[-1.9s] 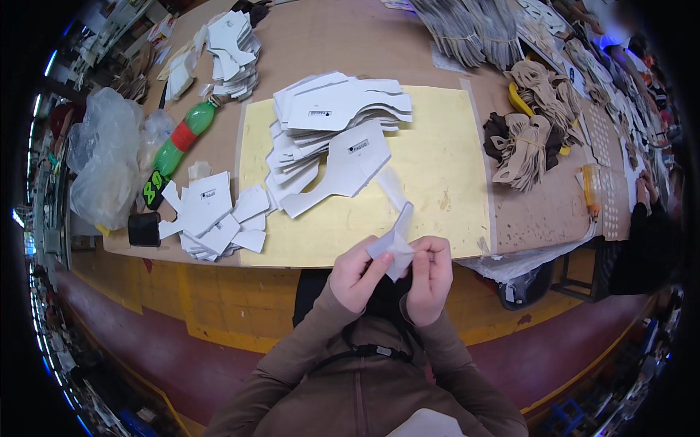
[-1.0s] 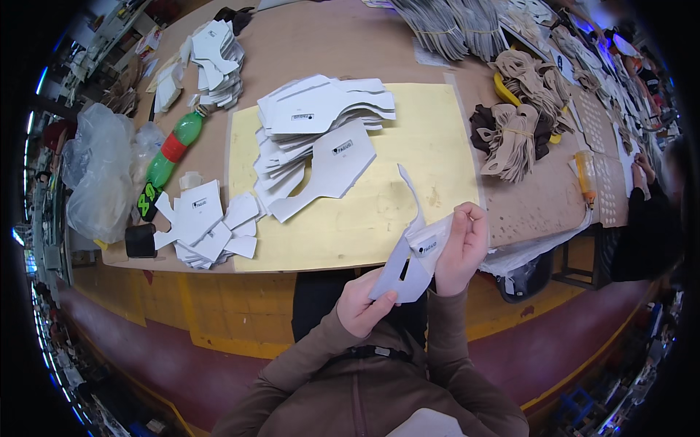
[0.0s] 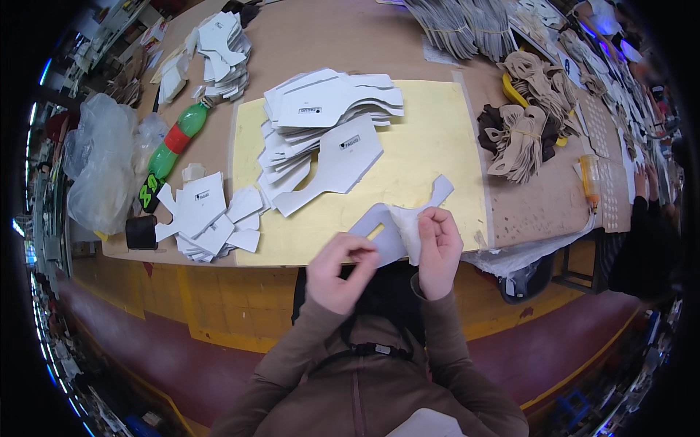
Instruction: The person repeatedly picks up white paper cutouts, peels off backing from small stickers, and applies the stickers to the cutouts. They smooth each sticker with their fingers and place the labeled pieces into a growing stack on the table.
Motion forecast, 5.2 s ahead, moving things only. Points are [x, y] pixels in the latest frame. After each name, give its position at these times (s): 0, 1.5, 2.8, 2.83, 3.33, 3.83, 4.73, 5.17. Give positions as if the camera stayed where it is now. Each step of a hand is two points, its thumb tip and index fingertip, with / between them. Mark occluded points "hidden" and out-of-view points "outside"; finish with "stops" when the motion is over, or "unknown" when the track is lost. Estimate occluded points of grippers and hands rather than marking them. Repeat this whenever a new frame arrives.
white cutout with label slot: [394, 232] [389, 244] [388, 237] [388, 237] [392, 245] [393, 241] [378, 228] [372, 232]
small FAGUO logo sticker: hidden hidden hidden hidden [381, 252] [371, 239] [369, 250] [437, 232]
left hand: [375, 258]/[368, 249] [389, 249]/[388, 251] [389, 249]/[390, 250] [390, 250]/[390, 250] [375, 255]/[374, 264] [354, 246]/[369, 232] [362, 264]/[363, 235] [331, 271]/[339, 250]
right hand: [423, 218]/[418, 215] [408, 235]/[403, 232] [404, 230]/[393, 233] [401, 233]/[392, 235] [413, 232]/[409, 248] [423, 219]/[416, 233] [399, 268]/[409, 252] [443, 236]/[442, 230]

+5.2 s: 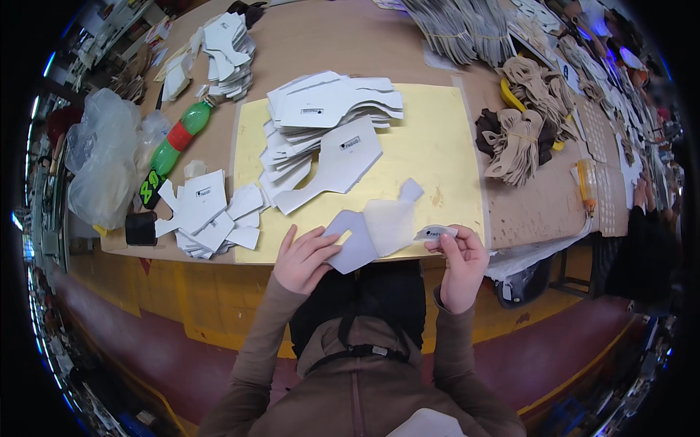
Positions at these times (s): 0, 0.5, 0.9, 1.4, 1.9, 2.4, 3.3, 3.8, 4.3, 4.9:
white cutout with label slot: [370, 233] [249, 310] [361, 305] [379, 269] [390, 278] [374, 258] [379, 246] stops
small FAGUO logo sticker: [434, 233] [381, 221] stops
left hand: [328, 270]/[338, 249] [233, 313]/[221, 300] [365, 274]/[371, 258] [365, 253]/[370, 230] [367, 266]/[367, 242] [363, 252]/[349, 254] [368, 233]/[363, 236] [368, 238]/[358, 243] stops
right hand: [440, 236]/[439, 231] [395, 227]/[404, 208] [382, 299]/[380, 284] [397, 260]/[397, 239] [409, 289]/[410, 285] [411, 244]/[419, 243] [409, 232]/[417, 230] stops

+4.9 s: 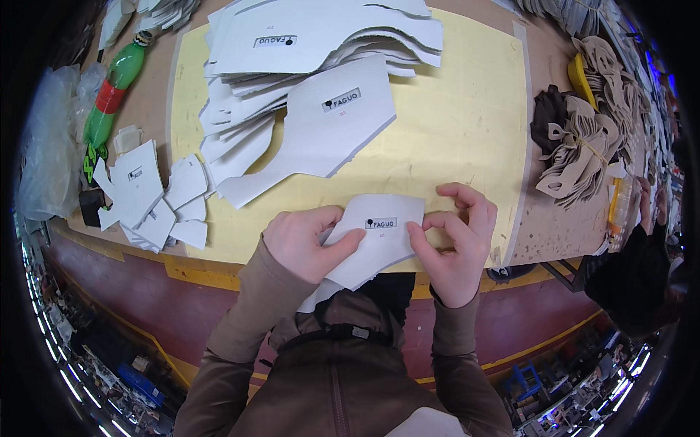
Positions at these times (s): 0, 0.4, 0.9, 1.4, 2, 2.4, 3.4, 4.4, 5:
left hand: [354, 237]/[342, 229] [358, 236]/[343, 228] [356, 237]/[344, 227] [359, 239]/[343, 230] [360, 233]/[343, 221] [355, 228]/[335, 210] [350, 221]/[337, 217] [345, 252]/[364, 236] [358, 253]/[370, 236]
right hand: [414, 227]/[425, 230] [415, 225]/[425, 222] [410, 232]/[399, 230] [408, 231]/[395, 230] [406, 231]/[391, 227] [407, 229]/[391, 227] [407, 228]/[390, 228] [414, 231]/[392, 228] [429, 227]/[401, 205]

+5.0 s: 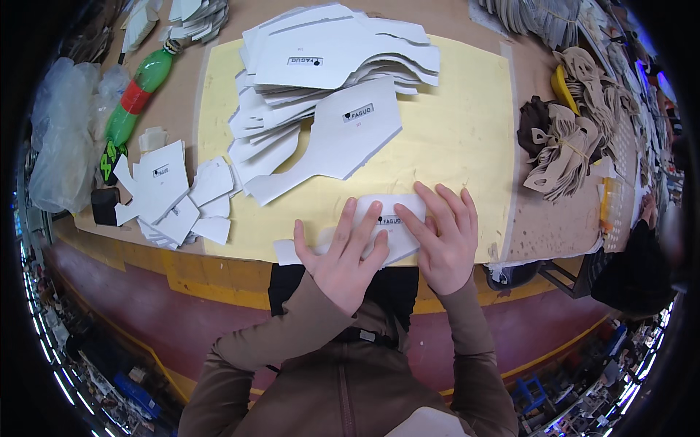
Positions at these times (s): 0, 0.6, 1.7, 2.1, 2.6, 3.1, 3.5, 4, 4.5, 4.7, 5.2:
white cutout with label slot: [383, 233] [382, 232] [426, 236] [369, 231] [381, 219] [367, 222] [366, 224] [358, 229] [359, 220] stops
small FAGUO logo sticker: [389, 220] [389, 220] [360, 243] [349, 253] hidden hidden hidden hidden hidden hidden hidden
left hand: [367, 253]/[378, 237] [360, 250]/[392, 229] [355, 261]/[354, 242] [346, 245]/[344, 205] [365, 235]/[363, 213] [358, 255]/[365, 241] [340, 241]/[351, 229] [329, 258]/[327, 260] [320, 238]/[317, 217] stops
right hand: [431, 228]/[406, 208] [410, 229]/[407, 214] [466, 260]/[474, 257] [372, 281]/[372, 267] [422, 189]/[428, 169] [413, 206]/[416, 197] [355, 274]/[342, 270] [397, 195]/[386, 162] [407, 230]/[404, 207] [395, 244]/[389, 228] [386, 239]/[380, 227]

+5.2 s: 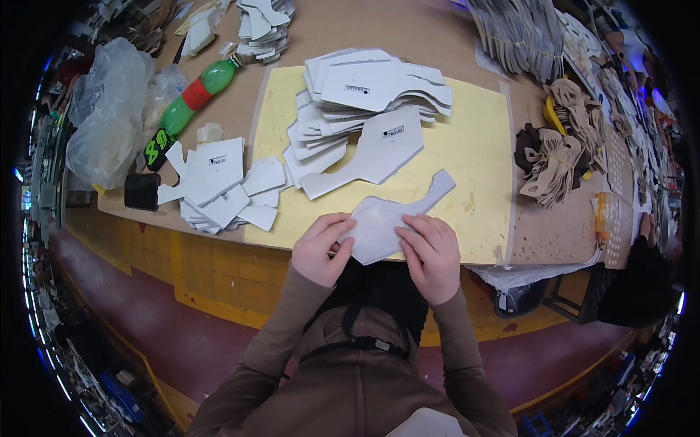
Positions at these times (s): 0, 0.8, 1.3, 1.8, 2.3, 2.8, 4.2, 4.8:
white cutout with label slot: [380, 227] [378, 222] [379, 224] [282, 229] [205, 182] stops
white cutout with label slot: [386, 145] [386, 145] [386, 145] [386, 145] [386, 145] [412, 212] [403, 239] [397, 235]
left hand: [350, 241]/[352, 221] [404, 237]/[405, 202] [352, 258]/[354, 219] [239, 237]/[228, 216] [269, 173]/[288, 134] [384, 191]/[379, 174] [413, 276]/[408, 261] [395, 271]/[399, 265]
right hand: [407, 242]/[403, 230] [414, 239]/[410, 222] [410, 237]/[404, 223] [447, 233]/[462, 211] [413, 232]/[414, 223] [436, 240]/[442, 221] [415, 272]/[419, 249] [407, 276]/[411, 261]

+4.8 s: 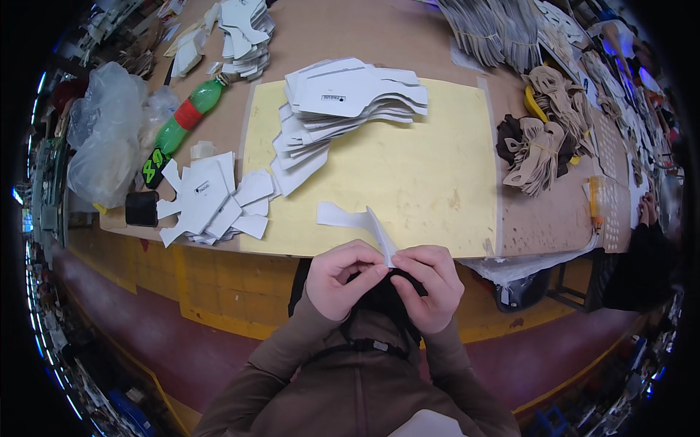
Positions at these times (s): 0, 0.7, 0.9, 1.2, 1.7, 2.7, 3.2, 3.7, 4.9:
white cutout with label slot: [376, 233] [394, 229] [397, 228] [411, 232] [424, 238] [435, 256] [415, 257] [381, 211] [383, 205]
left hand: [381, 269]/[385, 263] [412, 268]/[411, 261] [416, 267]/[414, 263] [423, 276]/[423, 273] [417, 274]/[416, 269] [410, 285]/[390, 289] [386, 280]/[386, 286] [366, 235]/[363, 225] [386, 227]/[381, 223]
right hand: [395, 273]/[395, 258] [423, 266]/[428, 259] [428, 267]/[432, 261] [447, 256]/[457, 245] [428, 262]/[430, 253] [465, 223]/[461, 218] [463, 210]/[461, 204] [414, 227]/[409, 217] [394, 229]/[396, 228]

